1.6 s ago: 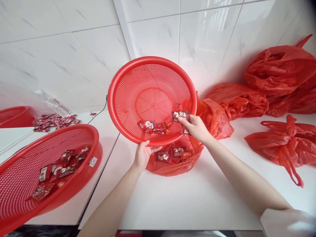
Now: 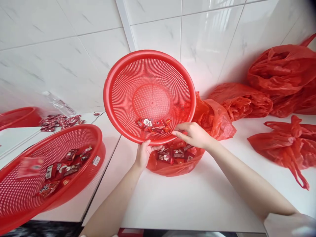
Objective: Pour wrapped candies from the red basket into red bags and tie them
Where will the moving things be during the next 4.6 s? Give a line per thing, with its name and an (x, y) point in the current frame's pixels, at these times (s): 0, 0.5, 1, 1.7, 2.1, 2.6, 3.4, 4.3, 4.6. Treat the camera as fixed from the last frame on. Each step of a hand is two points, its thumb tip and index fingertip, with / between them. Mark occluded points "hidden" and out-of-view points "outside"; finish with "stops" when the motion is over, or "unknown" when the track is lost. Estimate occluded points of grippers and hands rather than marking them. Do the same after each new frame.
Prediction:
red perforated plastic basket: (150, 98) (172, 105) (171, 102) (147, 99) (145, 97) (165, 103) (144, 98) (170, 101) (162, 96)
red candy with white lettering: hidden (172, 138) (177, 128) (176, 131) (174, 162) stops
red and orange wrapped candy: hidden hidden hidden (161, 126) (161, 125) (166, 138) (175, 144) hidden hidden
red candy with white picture: (146, 123) (159, 128) (158, 127) (145, 124) (145, 123) (156, 127) (147, 122) (166, 135) (174, 141)
left hand: (151, 139)/(154, 133) (161, 144)/(164, 139) (159, 144)/(164, 142) (147, 136)/(152, 133) (150, 138)/(155, 133) (159, 142)/(164, 137) (149, 136)/(155, 131) (158, 142)/(161, 136) (152, 138)/(156, 136)
right hand: (174, 134)/(175, 135) (170, 143)/(169, 136) (176, 131)/(172, 128) (173, 136)/(172, 130) (171, 139)/(170, 135) (168, 144)/(169, 136) (175, 138)/(177, 141) (170, 143)/(167, 138) (169, 146)/(164, 143)

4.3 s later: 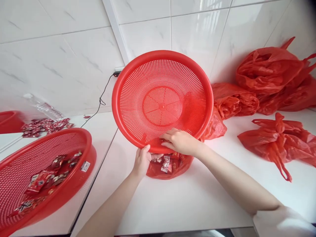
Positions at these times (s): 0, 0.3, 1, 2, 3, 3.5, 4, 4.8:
red perforated plastic basket: (162, 102) (154, 97) (138, 86) (147, 76) outside outside stops
red candy with white picture: (158, 137) (166, 143) hidden hidden hidden hidden hidden hidden
left hand: (151, 144)/(154, 138) (144, 141)/(148, 138) (126, 139)/(133, 134) (129, 139)/(128, 137) (143, 141)/(143, 142) (145, 138)/(145, 140) unknown
right hand: (162, 144)/(160, 139) (161, 148)/(156, 145) (175, 115)/(171, 116) (187, 108)/(177, 112) (70, 224)/(81, 205) unknown

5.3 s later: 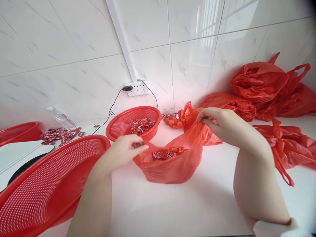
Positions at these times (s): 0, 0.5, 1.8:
red plastic bag: (170, 161) (169, 162) (164, 156)
left hand: (147, 147)/(143, 152) (185, 146)/(183, 139) (158, 139)/(170, 140)
right hand: (208, 121)/(199, 124) (180, 135)/(169, 136) (176, 128)/(168, 125)

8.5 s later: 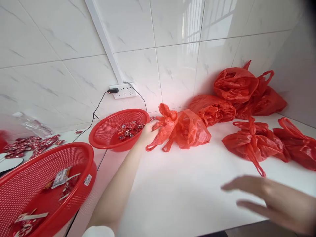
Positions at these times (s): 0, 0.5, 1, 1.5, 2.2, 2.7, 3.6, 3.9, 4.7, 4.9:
red plastic bag: (165, 125) (170, 150) (173, 138) (173, 162) (158, 157) (164, 163) (160, 165) (160, 164) (158, 168) (158, 168)
left hand: (164, 128)/(164, 126) (151, 143)/(156, 143) (150, 156)/(145, 161) (157, 160)/(163, 163) (151, 149)/(156, 145) unknown
right hand: (248, 210)/(231, 193) (170, 143)/(159, 117) (196, 116)/(192, 108) (168, 152)/(166, 158) (182, 146)/(186, 139) (185, 159)/(182, 153) (175, 173)/(164, 150) (171, 161)/(166, 153) (162, 176)/(155, 158) (162, 173)/(156, 158)

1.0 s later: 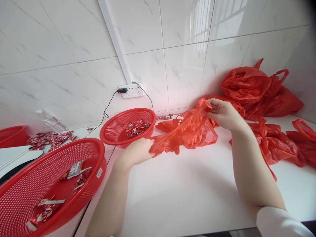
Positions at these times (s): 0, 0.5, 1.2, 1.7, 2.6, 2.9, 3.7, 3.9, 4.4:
red perforated plastic basket: (128, 127) (128, 127) (128, 127) (128, 127) (128, 127) (128, 127) (129, 127) (130, 126) (147, 119)
red plastic bag: (182, 134) (181, 156) (169, 150) (171, 159) (167, 161) (167, 160) (165, 164) stops
left hand: (157, 153)/(152, 157) (164, 157)/(170, 159) (159, 145)/(163, 142) unknown
right hand: (203, 115)/(200, 108) (175, 149)/(173, 155) (188, 144)/(192, 138) (191, 158)/(188, 152) (181, 170)/(170, 148) (176, 159)/(172, 151) (168, 173)/(161, 155) (168, 170)/(162, 155) (169, 167)/(162, 157)

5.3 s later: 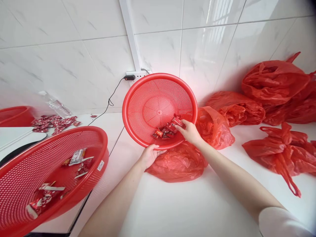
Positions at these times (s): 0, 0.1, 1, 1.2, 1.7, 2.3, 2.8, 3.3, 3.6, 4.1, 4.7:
red perforated plastic basket: (160, 111) (160, 112) (161, 111) (161, 111) (161, 111) (166, 111) (165, 111) (167, 110) (167, 112) (163, 111) (162, 110)
flat red snack packet: (173, 126) (174, 128) (175, 130) (175, 131) (179, 165) stops
small dark red wrapped candy: hidden hidden hidden hidden hidden hidden hidden (174, 139) (179, 154) stops
small red wrapped candy: hidden hidden hidden hidden hidden hidden hidden hidden hidden (163, 129) (179, 127)
right hand: (175, 126)/(174, 125) (175, 127)/(173, 128) (178, 124)/(177, 130) (179, 124)/(179, 131) (177, 133)/(177, 135) (169, 144)/(169, 136) (170, 147)/(168, 137) (174, 138)/(170, 137) (176, 135)/(170, 135) (163, 136)/(160, 130) (175, 129)/(176, 125)

